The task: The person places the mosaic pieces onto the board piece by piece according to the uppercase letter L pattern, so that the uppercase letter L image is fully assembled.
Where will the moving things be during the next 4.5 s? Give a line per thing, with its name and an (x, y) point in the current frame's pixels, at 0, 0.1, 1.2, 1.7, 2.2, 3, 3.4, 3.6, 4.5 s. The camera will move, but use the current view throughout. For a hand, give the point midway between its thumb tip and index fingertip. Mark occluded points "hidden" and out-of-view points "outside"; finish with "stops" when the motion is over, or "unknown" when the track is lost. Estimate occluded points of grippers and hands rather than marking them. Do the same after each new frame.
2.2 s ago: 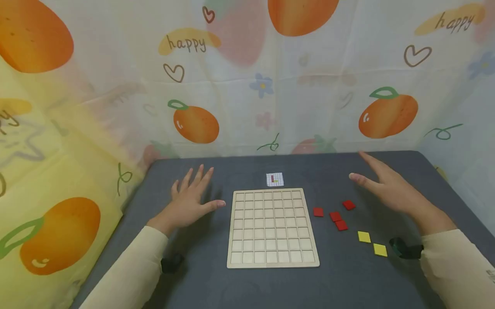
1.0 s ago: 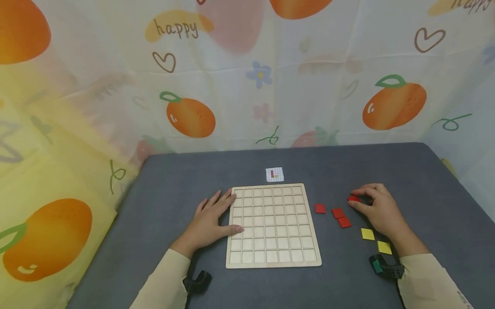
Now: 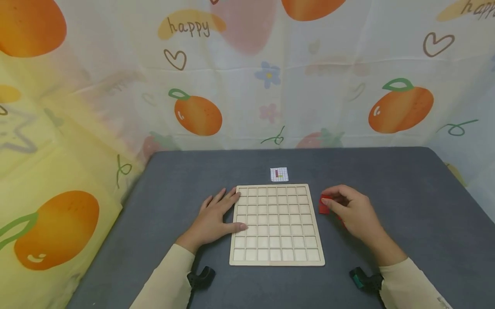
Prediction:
red square tile: (325, 198) (313, 199) (265, 197) stops
right hand: (316, 197) (308, 197) (262, 195) (260, 197) (257, 199) (277, 179) (304, 178) (316, 178) (316, 209)

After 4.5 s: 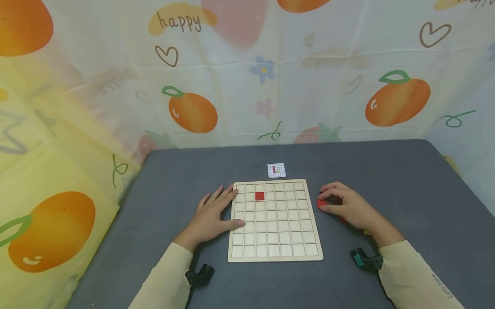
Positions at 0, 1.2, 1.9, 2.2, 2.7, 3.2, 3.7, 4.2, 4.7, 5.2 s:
red square tile: (322, 203) (306, 200) (273, 197) (264, 201) (259, 205) stops
right hand: (313, 204) (299, 197) (270, 197) (261, 199) (257, 203) (258, 205) (257, 196) (281, 183) (322, 177) (342, 180)

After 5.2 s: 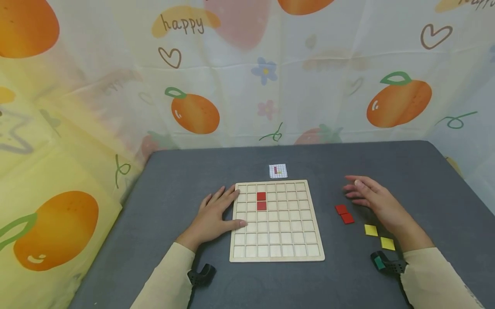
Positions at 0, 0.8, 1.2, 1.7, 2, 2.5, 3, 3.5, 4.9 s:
red square tile: (341, 209) (341, 209) (345, 205) (338, 202) (323, 204) (298, 212) (275, 214) (262, 215) (262, 216)
right hand: (343, 181) (333, 209) (334, 205) (328, 202) (317, 201) (295, 210) (272, 213) (259, 213) (260, 204)

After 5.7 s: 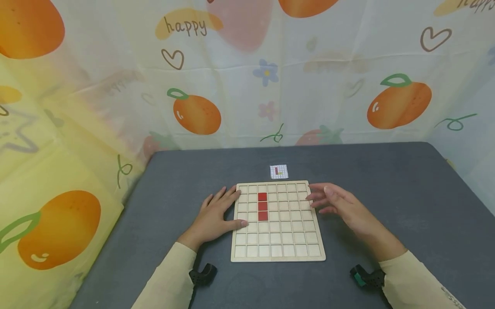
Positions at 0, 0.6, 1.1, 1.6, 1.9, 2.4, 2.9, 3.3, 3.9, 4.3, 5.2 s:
red square tile: (349, 219) (349, 219) (349, 219) (353, 210) (353, 206) (345, 206) (322, 212) (299, 217) (272, 224) (263, 226) (263, 227)
right hand: (311, 188) (350, 185) (340, 210) (345, 209) (345, 203) (339, 203) (316, 211) (294, 216) (266, 222) (260, 224) (258, 227)

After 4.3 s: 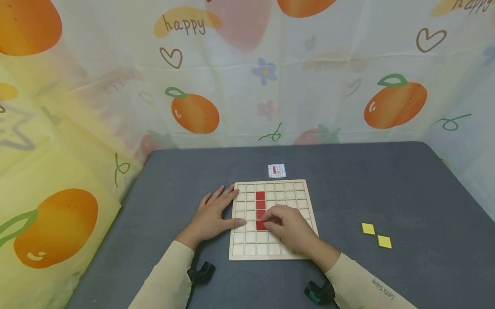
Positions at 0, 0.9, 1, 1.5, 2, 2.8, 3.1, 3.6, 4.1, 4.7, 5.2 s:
yellow square tile: (368, 228) (368, 228) (368, 228) (368, 228) (368, 228) (368, 228) (368, 228) (367, 227) (364, 212) (349, 208) (319, 212)
right hand: (258, 223) (256, 225) (255, 225) (271, 208) (310, 195) (355, 191) (353, 202) (356, 223) (354, 212) (341, 204) (312, 209)

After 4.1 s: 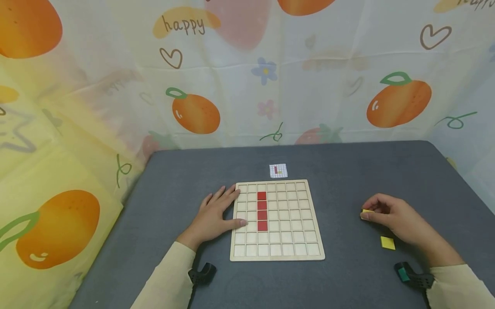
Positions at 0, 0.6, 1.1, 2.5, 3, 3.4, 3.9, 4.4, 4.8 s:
yellow square tile: (367, 213) (351, 208) (321, 213) (274, 224) stops
right hand: (356, 213) (343, 205) (313, 210) (270, 221) (270, 226) (270, 217) (280, 210) (317, 205) (359, 203)

